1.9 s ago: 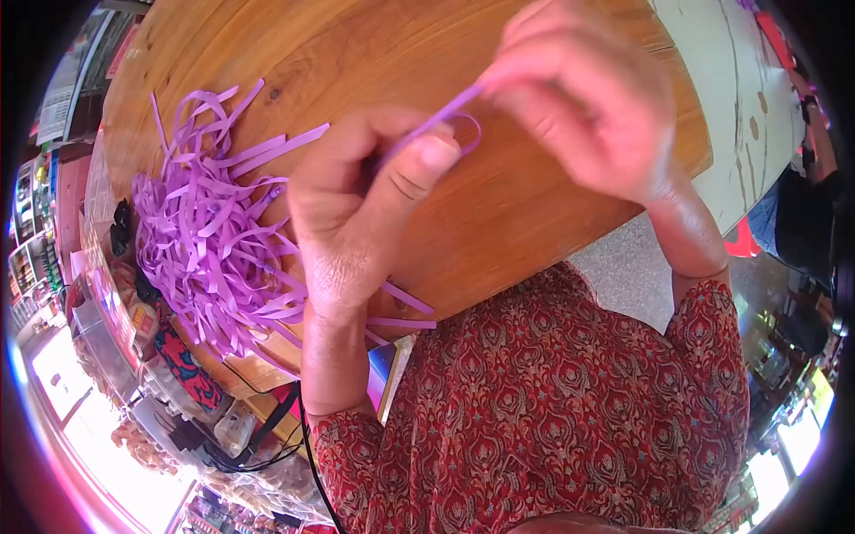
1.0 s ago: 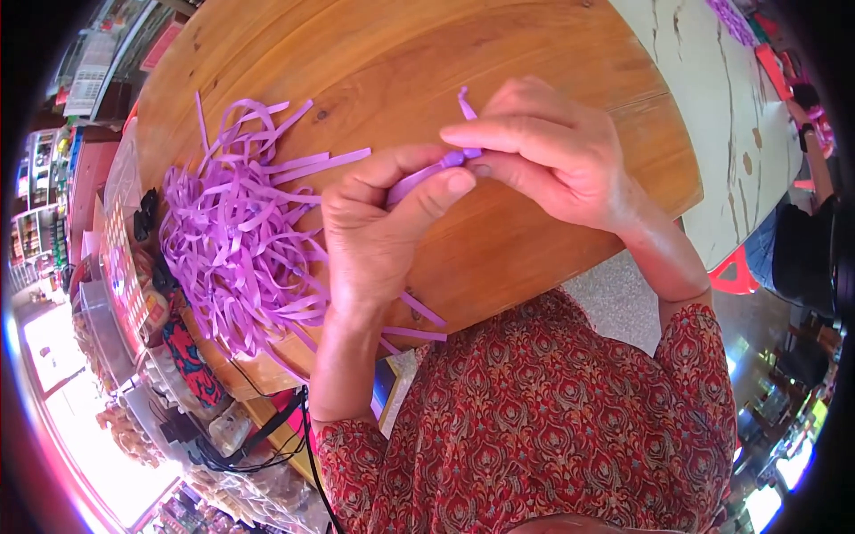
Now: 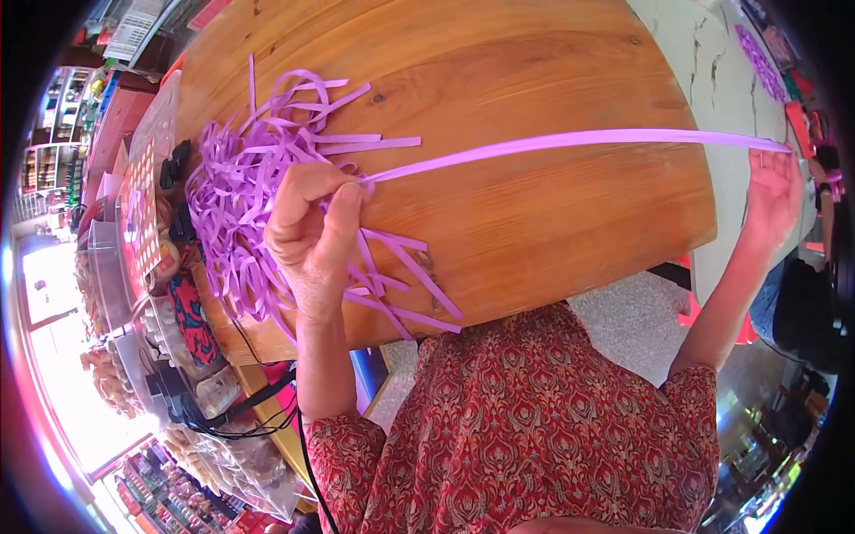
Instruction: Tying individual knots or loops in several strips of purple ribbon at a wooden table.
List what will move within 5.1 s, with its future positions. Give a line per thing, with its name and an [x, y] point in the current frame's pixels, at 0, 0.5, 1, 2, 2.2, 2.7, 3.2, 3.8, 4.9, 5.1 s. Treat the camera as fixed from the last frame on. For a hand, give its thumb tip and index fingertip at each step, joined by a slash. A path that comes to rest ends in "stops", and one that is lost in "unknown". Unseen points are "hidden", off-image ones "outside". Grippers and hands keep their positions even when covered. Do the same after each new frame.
purple ribbon strip with clasp: [568, 139] [570, 134] [537, 177] [498, 232] [503, 234] stops
left hand: [354, 189]/[352, 187] [298, 189]/[302, 188] [296, 159]/[314, 151] [444, 193]/[429, 160] [454, 191]/[442, 166] [464, 190]/[449, 157] [459, 182]/[454, 169] [463, 185]/[459, 176] [458, 184]/[456, 178] [449, 176]/[457, 175]
right hand: [792, 160]/[786, 145] [802, 177]/[802, 161] [751, 127]/[748, 103] [504, 174]/[498, 130] [504, 180]/[495, 149] [501, 174]/[492, 153] [501, 177]/[487, 163] [504, 176]/[488, 165] [493, 188]/[482, 168] [496, 189]/[482, 139]

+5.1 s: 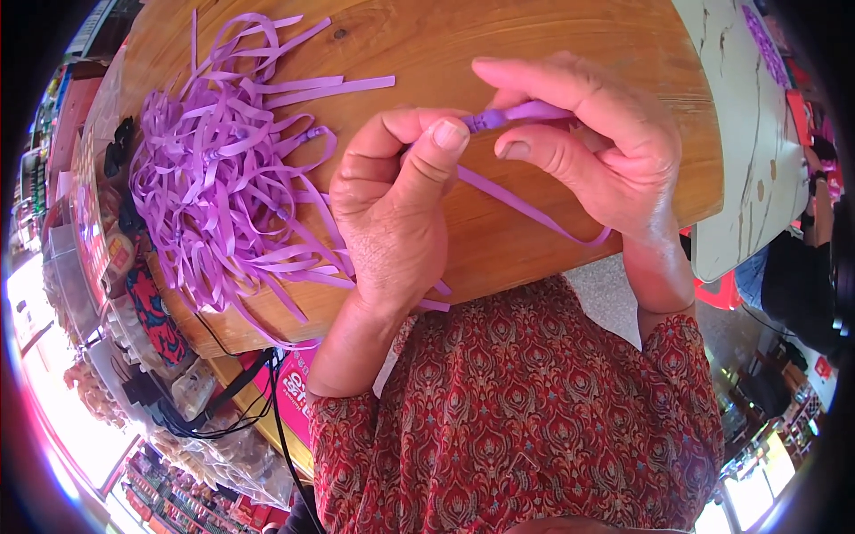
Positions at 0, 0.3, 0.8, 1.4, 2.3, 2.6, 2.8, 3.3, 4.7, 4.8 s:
purple ribbon strip with clasp: [518, 204] [519, 206] [524, 208] [528, 213] [533, 215] [532, 216] [528, 213] [534, 229] [580, 276] [580, 279]
left hand: [440, 123]/[449, 123] [446, 128]/[452, 119] [460, 142]/[457, 134] [461, 153]/[454, 140] [468, 144]/[462, 145] [454, 123]/[460, 124] [437, 120]/[452, 125] [479, 153]/[470, 128] [543, 252]/[521, 234] [542, 250]/[520, 233]
right hand: [505, 143]/[491, 74] [503, 143]/[492, 86] [510, 146]/[512, 116] [508, 158]/[518, 127] [500, 151]/[507, 127] [511, 143]/[497, 103] [503, 138]/[486, 95] [508, 139]/[504, 108] [536, 265]/[558, 243] [537, 257]/[558, 243]

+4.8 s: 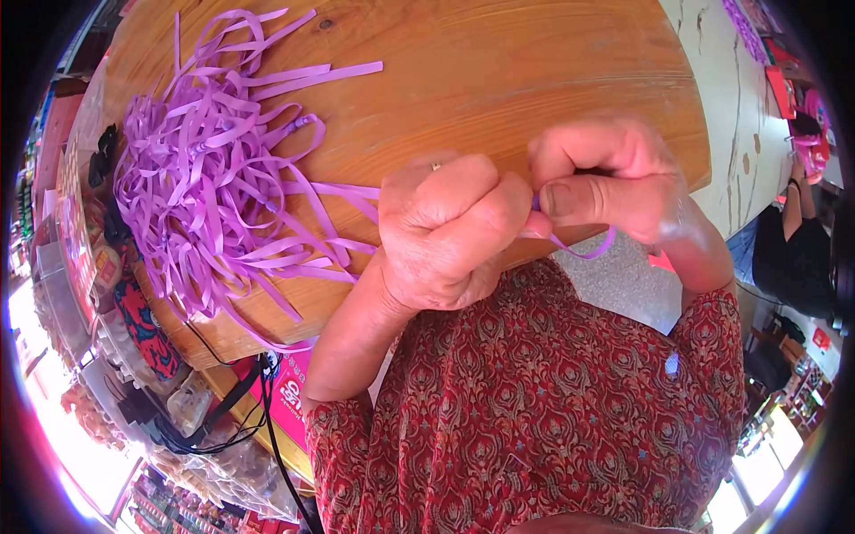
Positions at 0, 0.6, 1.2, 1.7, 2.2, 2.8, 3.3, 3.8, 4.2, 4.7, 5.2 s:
purple ribbon strip with clasp: [581, 254] [573, 244] [603, 244] [759, 149] [780, 151] stops
purple ribbon strip with clasp: hidden hidden hidden hidden hidden [212, 141] outside [441, 40] [437, 55] [408, 114] [535, 90]
left hand: [545, 220]/[522, 203] [513, 167]/[503, 158] [488, 128]/[475, 102] [474, 135]/[472, 110] [522, 136]/[510, 134] [573, 230]/[547, 218] [564, 201]/[537, 199] [475, 82]/[483, 52] [259, 102]/[255, 101] [569, 109]/[562, 81] [520, 91]/[510, 87]
right hand: [544, 221]/[560, 211] [559, 109]/[533, 160] [560, 120]/[548, 135] [798, 124]/[799, 112] [698, 73]/[698, 51] [230, 145]/[222, 122] unknown

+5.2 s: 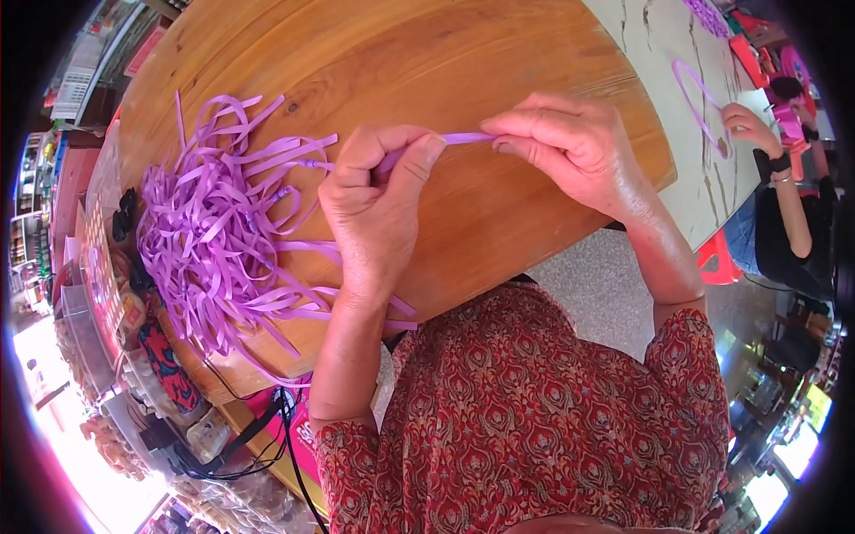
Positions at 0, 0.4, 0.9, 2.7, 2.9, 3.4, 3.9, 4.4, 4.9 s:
purple ribbon strip with clasp: [448, 139] [455, 151] [405, 152] [404, 144] [400, 143] [399, 149] [432, 115] [428, 131] [403, 133]
left hand: [434, 144]/[425, 143] [431, 139]/[424, 132] [433, 146]/[428, 129] [423, 132]/[417, 133] [417, 134]/[411, 131] [420, 139]/[414, 129] [420, 139]/[421, 131] [406, 138]/[405, 131] [400, 134]/[401, 135]
right hand: [508, 141]/[495, 122] [493, 177]/[483, 164] [455, 145]/[427, 124] [441, 136]/[440, 120] [442, 134]/[444, 127] [438, 127]/[433, 122] [453, 103]/[443, 90] [462, 129]/[441, 104] outside

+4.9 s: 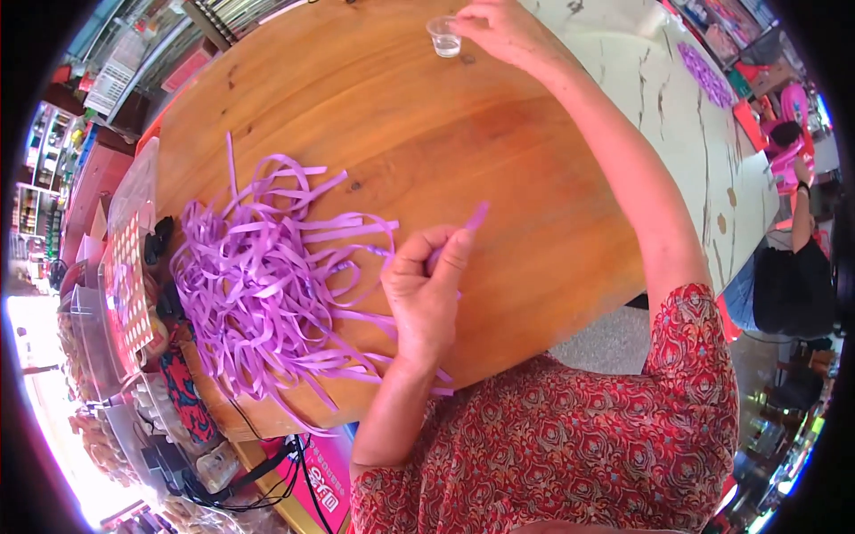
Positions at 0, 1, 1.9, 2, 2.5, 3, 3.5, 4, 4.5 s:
purple ribbon strip with clasp: [461, 234] [454, 242] [461, 219] [464, 219] [443, 218] [432, 245] [439, 246] [439, 243] [451, 241]
left hand: [459, 234]/[459, 235] [465, 236]/[467, 235] [445, 229]/[444, 226] [445, 229]/[443, 227] [448, 227]/[444, 219] [455, 235]/[449, 223] [459, 235]/[456, 227] stops
right hand: [463, 18]/[467, 20] [454, 38]/[467, 38] [508, 212]/[493, 200] [515, 214]/[504, 204] [476, 235]/[453, 220] [475, 225]/[464, 216] [478, 235]/[469, 218] [484, 231]/[470, 216] [487, 237]/[463, 220]

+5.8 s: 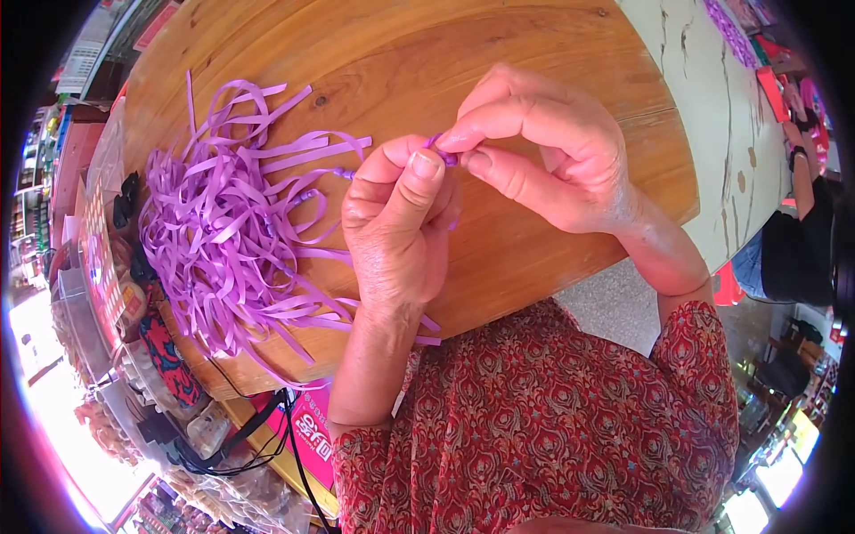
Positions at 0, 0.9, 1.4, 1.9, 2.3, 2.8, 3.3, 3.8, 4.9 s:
purple ribbon strip with clasp: [441, 154] [463, 149] [413, 185] [448, 144] [450, 157] [464, 184] [515, 172] [490, 132] [517, 148]
left hand: [420, 158]/[432, 145] [444, 168]/[433, 151] [451, 169]/[443, 153] [427, 161]/[421, 151] [412, 186]/[412, 163] [161, 246]/[172, 237] [235, 166]/[169, 177] [341, 144]/[346, 143] [497, 153]/[497, 146]
right hand: [470, 162]/[458, 144] [494, 128]/[490, 122] [487, 183]/[461, 140] [521, 136]/[511, 77] [457, 217]/[421, 166] [578, 186]/[571, 180] [599, 135]/[579, 130] [617, 143]/[606, 122] [579, 166]/[575, 152]

